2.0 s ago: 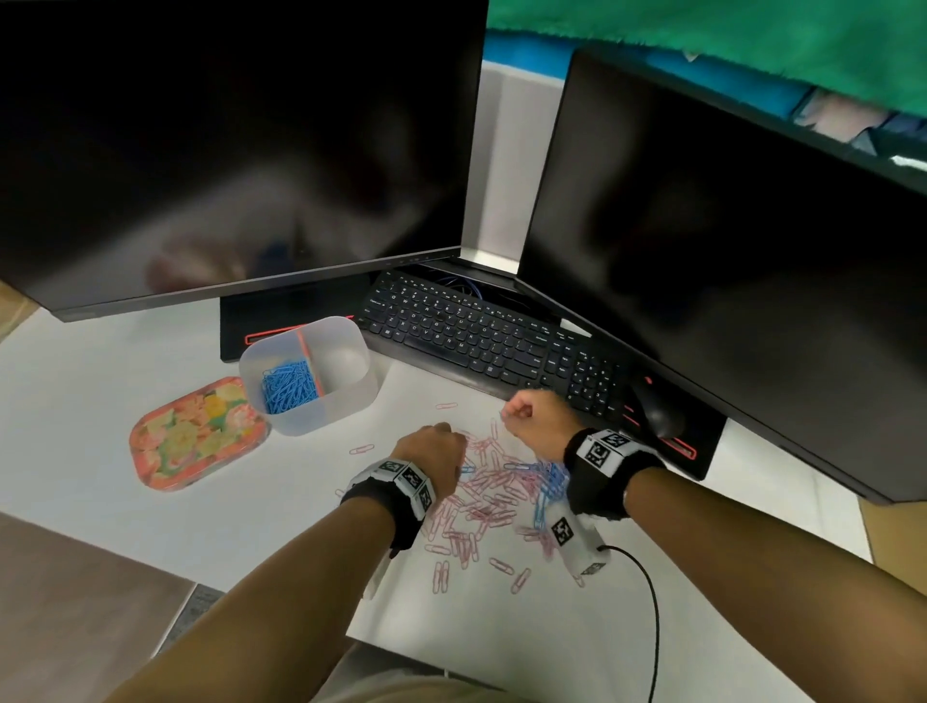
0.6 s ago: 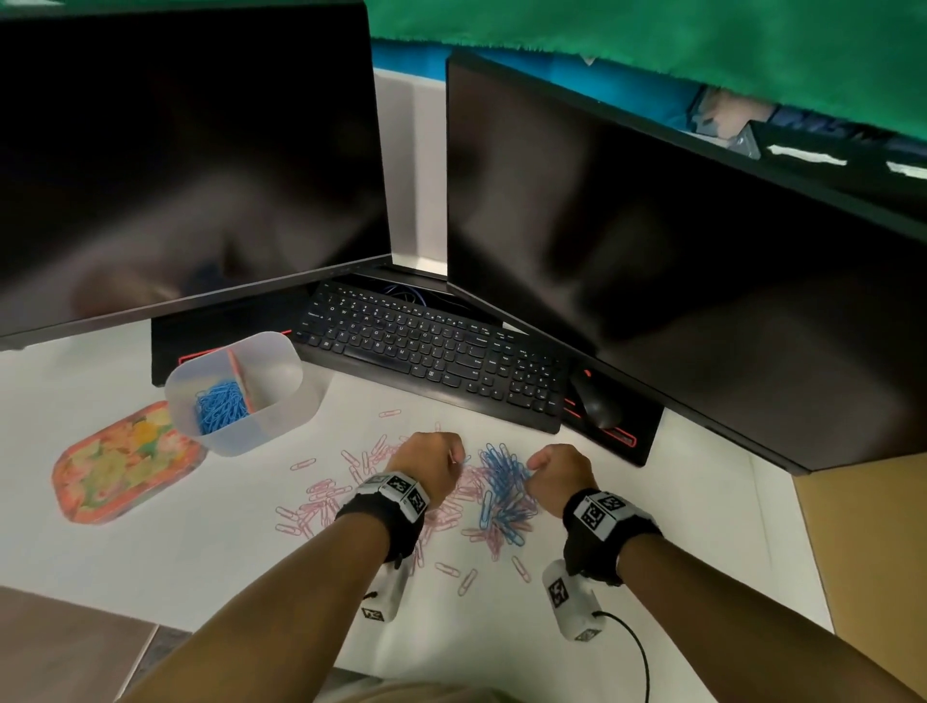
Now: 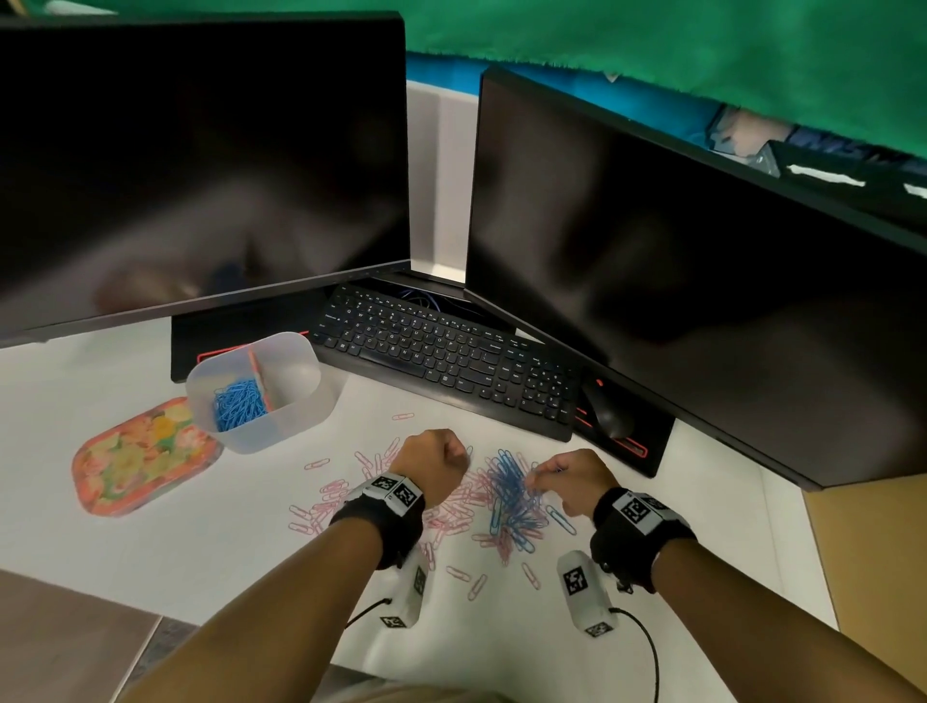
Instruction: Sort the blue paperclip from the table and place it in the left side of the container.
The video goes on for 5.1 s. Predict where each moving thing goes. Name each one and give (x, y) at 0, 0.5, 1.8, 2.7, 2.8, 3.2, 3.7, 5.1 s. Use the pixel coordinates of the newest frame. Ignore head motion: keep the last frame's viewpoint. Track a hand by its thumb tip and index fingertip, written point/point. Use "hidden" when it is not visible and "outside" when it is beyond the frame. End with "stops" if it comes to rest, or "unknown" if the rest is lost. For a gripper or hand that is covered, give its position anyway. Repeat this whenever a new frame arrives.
bunch of blue paperclips: hidden (451, 444) hidden hidden hidden hidden (507, 468) (430, 398)
left hand: (457, 457)/(461, 464) (384, 430)/(401, 429) (406, 433)/(416, 440) (478, 502)/(490, 486) (479, 496)/(485, 484) (463, 468)/(478, 465) (476, 468)/(486, 467) (412, 446)/(422, 441)
right hand: (530, 479)/(533, 483) (435, 422)/(426, 432) (479, 420)/(473, 430) (563, 516)/(552, 502) (562, 512)/(551, 504) (553, 481)/(538, 475) (511, 480)/(519, 484) (424, 409)/(434, 426)

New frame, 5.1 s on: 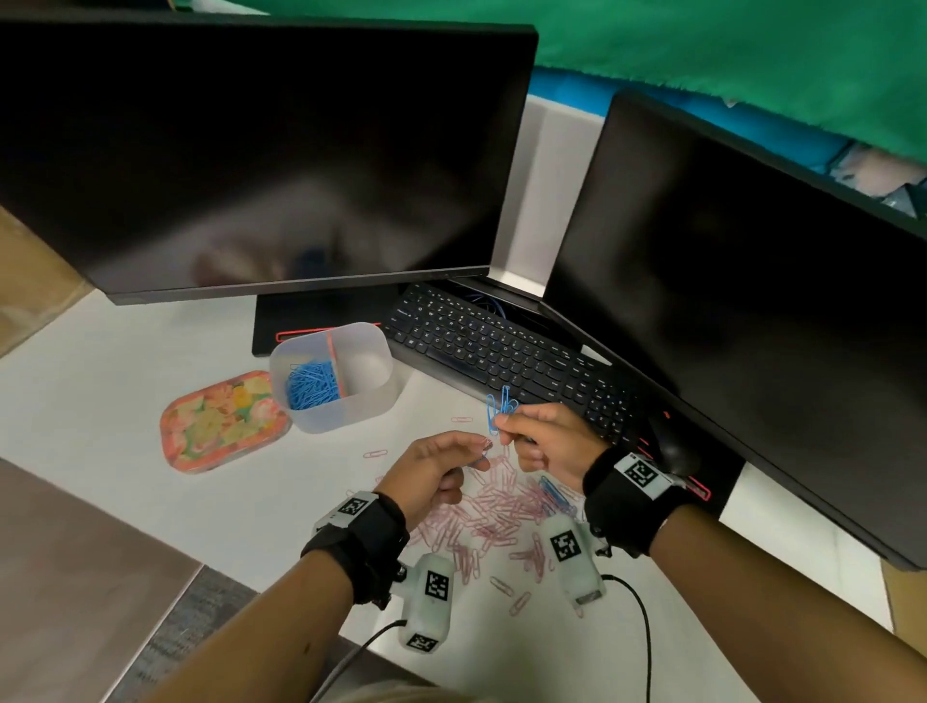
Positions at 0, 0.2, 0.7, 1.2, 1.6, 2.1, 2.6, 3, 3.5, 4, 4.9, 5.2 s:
bunch of blue paperclips: (501, 407) (476, 399) (391, 391) (346, 369) hidden hidden hidden hidden hidden hidden hidden hidden
bunch of blue paperclips: hidden hidden (348, 434) (327, 416) (310, 402) (290, 386) hidden hidden hidden hidden hidden hidden
left hand: (477, 452)/(487, 448) (457, 441)/(464, 445) (380, 429)/(385, 435) (399, 485)/(380, 495) (326, 425)/(338, 444) (286, 365)/(295, 378) (377, 389)/(391, 391) (521, 490)/(532, 492) (547, 490)/(553, 490) (536, 483)/(536, 486) (537, 495)/(541, 498) (523, 484)/(530, 486)
right hand: (494, 418)/(502, 435) (472, 411)/(479, 425) (388, 403)/(400, 417) (329, 379)/(352, 397) (306, 378)/(327, 383) (350, 334)/(345, 345) (523, 435)/(519, 444) (614, 525)/(600, 525) (598, 500)/(604, 504) (589, 492)/(584, 494) (571, 534)/(558, 516) (567, 528)/(561, 521)

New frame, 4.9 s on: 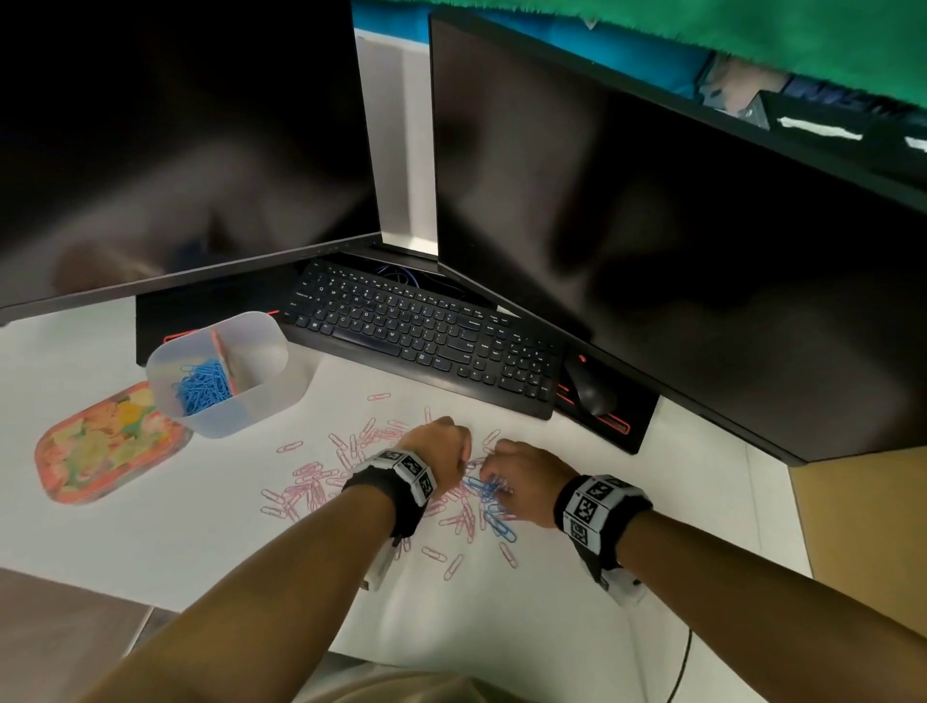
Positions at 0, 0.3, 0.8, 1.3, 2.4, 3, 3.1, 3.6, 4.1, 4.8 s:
bunch of blue paperclips: (488, 488) (484, 483) (489, 436) (529, 424) (500, 512) (512, 451) (518, 453) (549, 474) (553, 473) (492, 450)
bunch of blue paperclips: hidden hidden (437, 429) (439, 448) hidden (453, 460) (457, 461) hidden hidden (413, 453)
left hand: (460, 459)/(465, 461) (443, 451)/(448, 452) (440, 438)/(452, 429) (449, 430)/(454, 433) (475, 473)/(477, 477) (461, 453)/(483, 449) (476, 455)/(483, 454) (500, 500)/(487, 490) (499, 490)/(503, 487) (434, 463)/(449, 463)
right hand: (496, 490)/(483, 475) (491, 485)/(487, 480) (500, 442)/(493, 446) (529, 413)/(548, 426) (504, 524)/(511, 526) (512, 472)/(510, 449) (520, 468)/(508, 440) (539, 455)/(539, 463) (537, 451)/(543, 461) (477, 427)/(461, 427)

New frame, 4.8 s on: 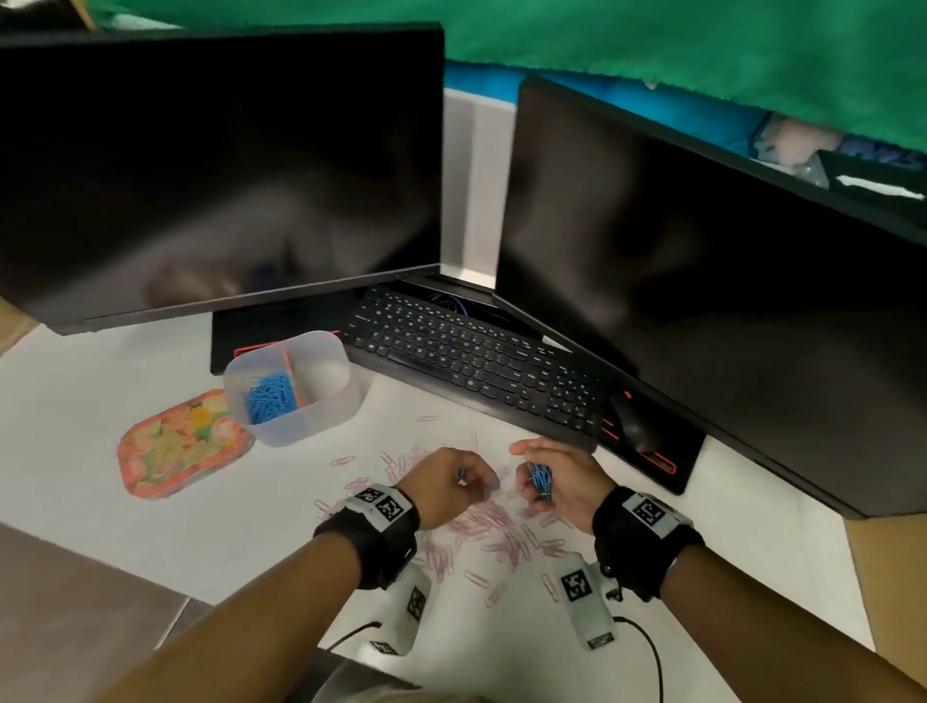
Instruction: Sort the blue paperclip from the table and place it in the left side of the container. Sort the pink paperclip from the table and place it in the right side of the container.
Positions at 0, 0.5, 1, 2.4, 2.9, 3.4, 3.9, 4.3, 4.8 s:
bunch of blue paperclips: (540, 478) (296, 376) hidden hidden hidden hidden hidden hidden hidden
bunch of blue paperclips: (463, 475) (256, 397) hidden hidden hidden hidden hidden hidden hidden
pile of pink paperclips: (471, 525) (471, 525) (471, 525) (434, 506) (427, 517) (431, 516) (428, 514) (433, 513) (441, 510)
left hand: (484, 486)/(498, 488) (261, 360)/(269, 375) (271, 350)/(275, 357) (431, 484)/(434, 434) (406, 535)/(435, 475) (387, 615)/(389, 479) (385, 551)/(377, 501) (404, 561)/(397, 512) (426, 590)/(405, 536)
right hand: (526, 455)/(510, 454) (280, 366)/(268, 371) (294, 353)/(278, 352) (474, 484)/(489, 440) (464, 525)/(454, 470) (472, 552)/(525, 488) (557, 593)/(587, 611) (498, 558)/(521, 567) (489, 581)/(524, 584)

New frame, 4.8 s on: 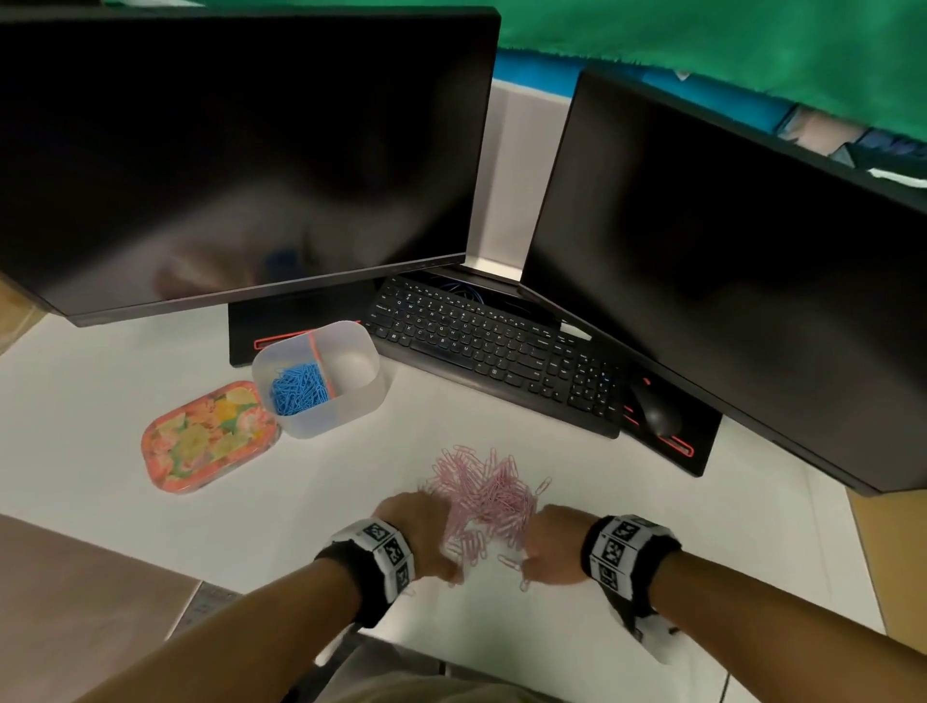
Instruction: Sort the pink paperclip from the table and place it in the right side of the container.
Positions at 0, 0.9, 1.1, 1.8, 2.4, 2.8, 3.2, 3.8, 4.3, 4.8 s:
pile of pink paperclips: (482, 496) (483, 485) (479, 486) (460, 498) (460, 498) (460, 498) (460, 498) (461, 511) (478, 502) (472, 494)
bunch of pink paperclips: hidden hidden hidden (375, 370) (353, 373) stops
bunch of pink paperclips: hidden hidden hidden (475, 449) (374, 365) (344, 356) hidden hidden hidden hidden
left hand: (465, 574)/(438, 523) (454, 477)/(465, 477) (449, 472)/(463, 474) (377, 370)/(379, 375) (331, 339)/(341, 333) (314, 358)/(329, 362) (393, 524)/(381, 503) (436, 532)/(423, 496) (464, 531)/(460, 480) (443, 483)/(450, 487)
right hand: (526, 563)/(561, 565) (496, 482)/(489, 479) (503, 479)/(493, 483) (473, 463)/(470, 452) (378, 367)/(368, 359) (345, 347)/(342, 341) (493, 432)/(478, 411) (486, 515)/(462, 460) (477, 540)/(478, 471) (478, 494)/(471, 479)

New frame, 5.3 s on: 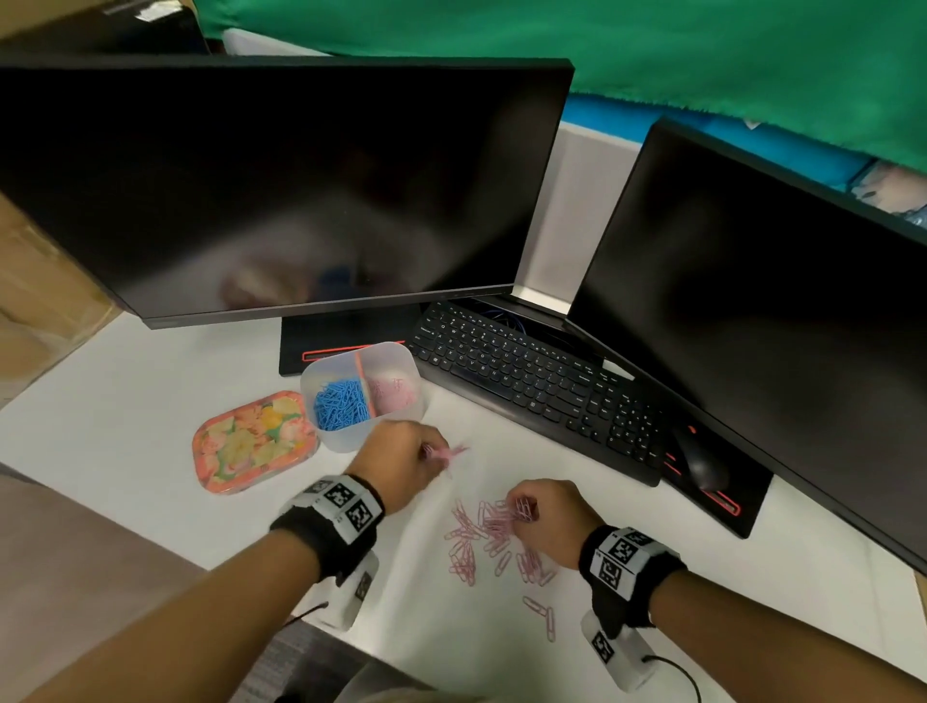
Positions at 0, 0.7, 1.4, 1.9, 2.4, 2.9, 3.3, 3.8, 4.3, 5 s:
pile of pink paperclips: (492, 541) (492, 541) (492, 541) (493, 538) (497, 533) (500, 525) (494, 524) (497, 518) (488, 524) (488, 524)
bunch of pink paperclips: (446, 454) (402, 393) hidden hidden hidden hidden hidden hidden hidden hidden
bunch of pink paperclips: (519, 509) (432, 385) hidden hidden hidden hidden hidden hidden hidden hidden
bunch of pink paperclips: hidden hidden hidden hidden hidden hidden hidden (504, 513) (495, 462) (395, 371)
left hand: (450, 457)/(451, 460) (396, 378)/(393, 360) (377, 408)/(392, 403) (453, 580)/(456, 507) (483, 569)/(470, 493) (491, 555)/(481, 496) (492, 537)/(486, 506) (469, 516)/(479, 518) (449, 512)/(458, 511) (402, 446)/(413, 452)
right hand: (512, 524)/(507, 511) (420, 402)/(420, 387) (436, 389)/(425, 378) (541, 658)/(550, 656) (546, 559)/(544, 558) (497, 540)/(512, 496) (489, 549)/(496, 509) (503, 518)/(505, 528) (487, 474)/(490, 479) (399, 366)/(402, 361)

